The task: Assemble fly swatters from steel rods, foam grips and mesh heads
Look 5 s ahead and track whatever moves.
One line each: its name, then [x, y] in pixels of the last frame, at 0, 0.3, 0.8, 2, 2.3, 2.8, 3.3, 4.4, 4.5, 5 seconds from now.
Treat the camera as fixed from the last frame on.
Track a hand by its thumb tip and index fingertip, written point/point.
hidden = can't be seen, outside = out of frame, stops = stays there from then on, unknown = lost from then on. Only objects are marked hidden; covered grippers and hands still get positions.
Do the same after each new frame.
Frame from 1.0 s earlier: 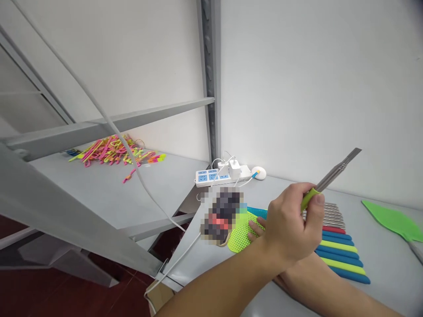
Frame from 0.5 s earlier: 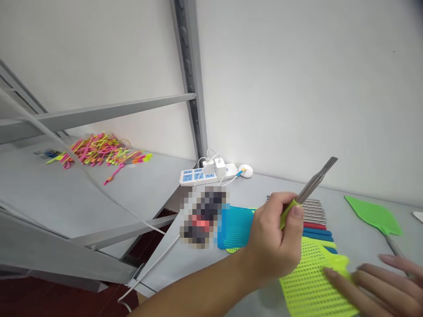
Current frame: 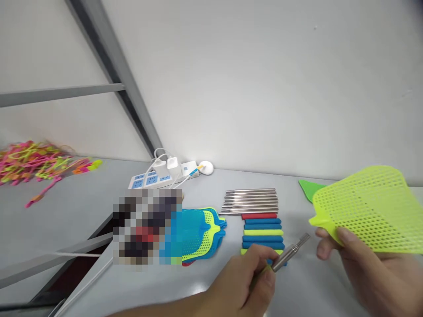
steel rod with yellow foam grip: [275, 267] [270, 261] [273, 259] [273, 268] [281, 280] [271, 245] [295, 266] [297, 229] [288, 226] [278, 252]
yellow mesh swatter head: [370, 210] [364, 214] [365, 212] [359, 235] [385, 252] outside outside hidden hidden hidden
left hand: [272, 274]/[280, 262] [270, 268]/[277, 259] [276, 263]/[285, 269] [274, 280]/[270, 291] [285, 282]/[277, 303] [253, 249]/[247, 262] [270, 272]/[271, 271] [239, 233]/[240, 234] [250, 249]/[265, 247] [253, 243]/[242, 275]
right hand: [337, 236]/[327, 245] [336, 237]/[328, 249] [331, 231]/[321, 244] [303, 257]/[309, 282] [300, 258]/[314, 286] [365, 206]/[396, 235] [292, 252]/[316, 283] [344, 214]/[363, 252] [336, 217]/[350, 256] [330, 241]/[346, 283]

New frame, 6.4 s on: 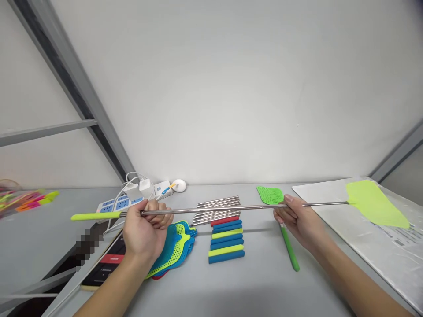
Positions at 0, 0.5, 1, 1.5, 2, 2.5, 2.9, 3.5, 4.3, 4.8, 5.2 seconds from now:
steel rod with yellow foam grip: [215, 209] [233, 228] [230, 214] [237, 200] [245, 207] [214, 238] [228, 235] [230, 229] [201, 251] [206, 260] [213, 258]
yellow mesh swatter head: [375, 203] [382, 219] [370, 206] [372, 187] [340, 194] [307, 201] [396, 258] [347, 220] [324, 231] [328, 227] [299, 223]
left hand: [151, 200]/[144, 222] [193, 214]/[188, 241] [173, 200]/[166, 222] [149, 193]/[153, 215] [161, 200]/[175, 214] [178, 223]/[203, 224] [168, 213]/[178, 214] [123, 224]/[116, 222] [132, 246]/[127, 239] [142, 242]/[151, 241] [174, 243]/[180, 251]
right hand: [284, 195]/[298, 217] [262, 215]/[276, 236] [274, 205]/[289, 226] [293, 190]/[304, 212] [285, 195]/[270, 195] [228, 214]/[209, 208] [285, 217]/[256, 205] [328, 206]/[300, 192] [281, 211]/[259, 196] [295, 211]/[267, 195] [265, 210]/[242, 199]

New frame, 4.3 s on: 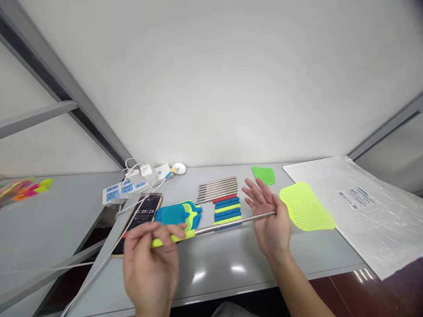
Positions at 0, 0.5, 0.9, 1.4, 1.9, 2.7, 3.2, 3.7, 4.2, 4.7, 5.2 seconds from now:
steel rod with yellow foam grip: [215, 228] [218, 233] [223, 229] [233, 225] [263, 197] [268, 200] [265, 207] stops
yellow mesh swatter head: [306, 207] [310, 204] [288, 200] [277, 192] [258, 169] [256, 174] stops
blue foam grip: [229, 226] [229, 226] [229, 226] [229, 226] [229, 226] [229, 226] [229, 226] [229, 226] [230, 229] [230, 237] [235, 244]
telescopic steel rod: hidden hidden hidden hidden hidden hidden [219, 179] [219, 179] [215, 183] [230, 169] [281, 228]
left hand: [155, 229]/[152, 225] [163, 225]/[169, 223] [192, 224]/[196, 229] [225, 227]/[227, 233] [264, 204]/[262, 209] [270, 211]/[263, 204] [271, 210]/[267, 215] [222, 235]/[225, 232] [217, 241]/[220, 239] [217, 241]/[218, 236] [227, 255]/[230, 251]
right hand: [276, 193]/[258, 181] [287, 193]/[266, 181] [263, 193]/[244, 184] [248, 193]/[231, 185] [273, 208]/[279, 196] [275, 212]/[272, 200] [284, 212]/[274, 203] [247, 204]/[240, 199] [211, 181]/[211, 187] [226, 173]/[224, 167] [286, 222]/[290, 210]

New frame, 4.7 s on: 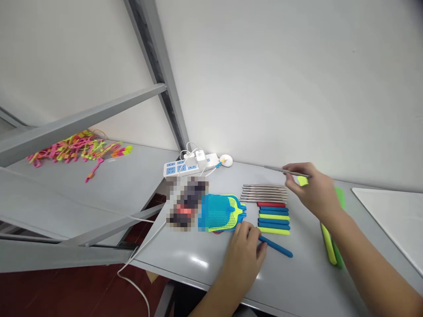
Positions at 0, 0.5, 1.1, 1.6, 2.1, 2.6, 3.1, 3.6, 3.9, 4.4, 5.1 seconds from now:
blue foam grip: [275, 246] [281, 256] [269, 258] [271, 259] [272, 258] [272, 258] [273, 258] [267, 250] [267, 251] [234, 245] [238, 242]
telescopic steel rod: [291, 173] [364, 268] [365, 295] [348, 271] [351, 274] [345, 266] [347, 268] [281, 238] [287, 239] [277, 248] [269, 247]
left hand: [261, 244]/[263, 240] [271, 264]/[276, 262] [275, 260]/[281, 258] [276, 259]/[278, 263] [280, 261]/[283, 265] [279, 260]/[281, 269] [283, 260]/[290, 258] [279, 253]/[285, 242] [279, 251]/[283, 254] [261, 240]/[249, 234] [220, 210]/[241, 218]
right hand: [287, 177]/[285, 169] [381, 267]/[385, 251] outside [406, 268]/[353, 288] [382, 265]/[344, 254] [366, 246]/[342, 257] [361, 254]/[340, 257] [285, 229]/[273, 240] [292, 232]/[274, 231] [294, 252]/[286, 248] [284, 251]/[280, 259]

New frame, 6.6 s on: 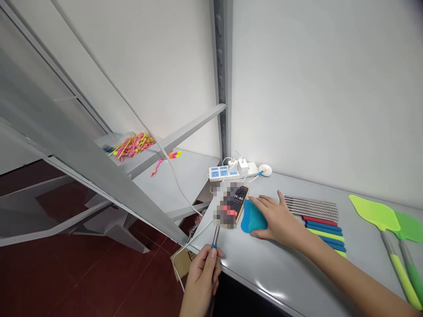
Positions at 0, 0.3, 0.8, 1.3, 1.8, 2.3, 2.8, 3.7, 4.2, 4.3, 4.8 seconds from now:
blue foam grip: [213, 250] [215, 248] [230, 245] [230, 255] [253, 261] [256, 247] [261, 236] outside outside outside outside
telescopic steel rod: [216, 236] [218, 235] [237, 228] [238, 236] [265, 240] [266, 232] [272, 220] outside outside outside outside
blue mesh swatter head: [255, 217] [257, 216] [256, 237] [266, 256] [289, 266] [356, 298] outside hidden outside outside outside
left hand: [215, 248]/[221, 258] [217, 246]/[224, 256] [239, 243]/[236, 257] [239, 250]/[238, 247] [262, 261]/[261, 249] [265, 252]/[257, 232] [270, 237]/[265, 222] outside outside outside outside
right hand: [254, 232]/[249, 199] [258, 230]/[250, 198] [259, 249]/[256, 226] [272, 282]/[266, 256] [278, 281]/[288, 246] [364, 307]/[362, 281] outside outside outside outside outside

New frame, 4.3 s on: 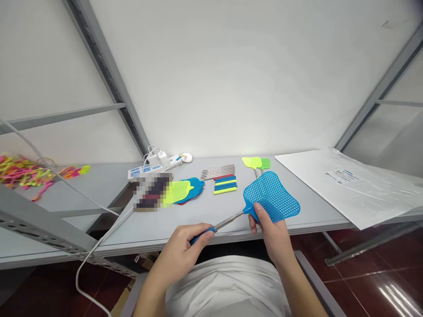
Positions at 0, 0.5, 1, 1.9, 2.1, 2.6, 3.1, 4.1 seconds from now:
blue foam grip: [202, 235] [206, 238] [218, 214] [217, 219] [216, 220] [229, 216] [212, 174] [154, 196]
telescopic steel rod: [225, 222] [227, 225] [237, 206] [236, 212] [235, 213] [251, 212] [252, 179] [213, 190]
blue mesh swatter head: [270, 197] [263, 199] [275, 200] [276, 198] [276, 198] [308, 201] [292, 182] [289, 179]
left hand: [213, 232]/[215, 239] [216, 234]/[221, 240] [223, 217]/[227, 211] [224, 220]/[228, 214] [223, 221]/[228, 216] [237, 218]/[242, 213] [218, 175]/[214, 159] [184, 187]/[196, 192]
right hand: [256, 204]/[256, 215] [248, 211]/[252, 223] [262, 202]/[258, 205] [260, 201]/[255, 202] [260, 202]/[254, 204] [276, 206]/[269, 211] [277, 180]/[270, 188] [263, 174]/[265, 188]

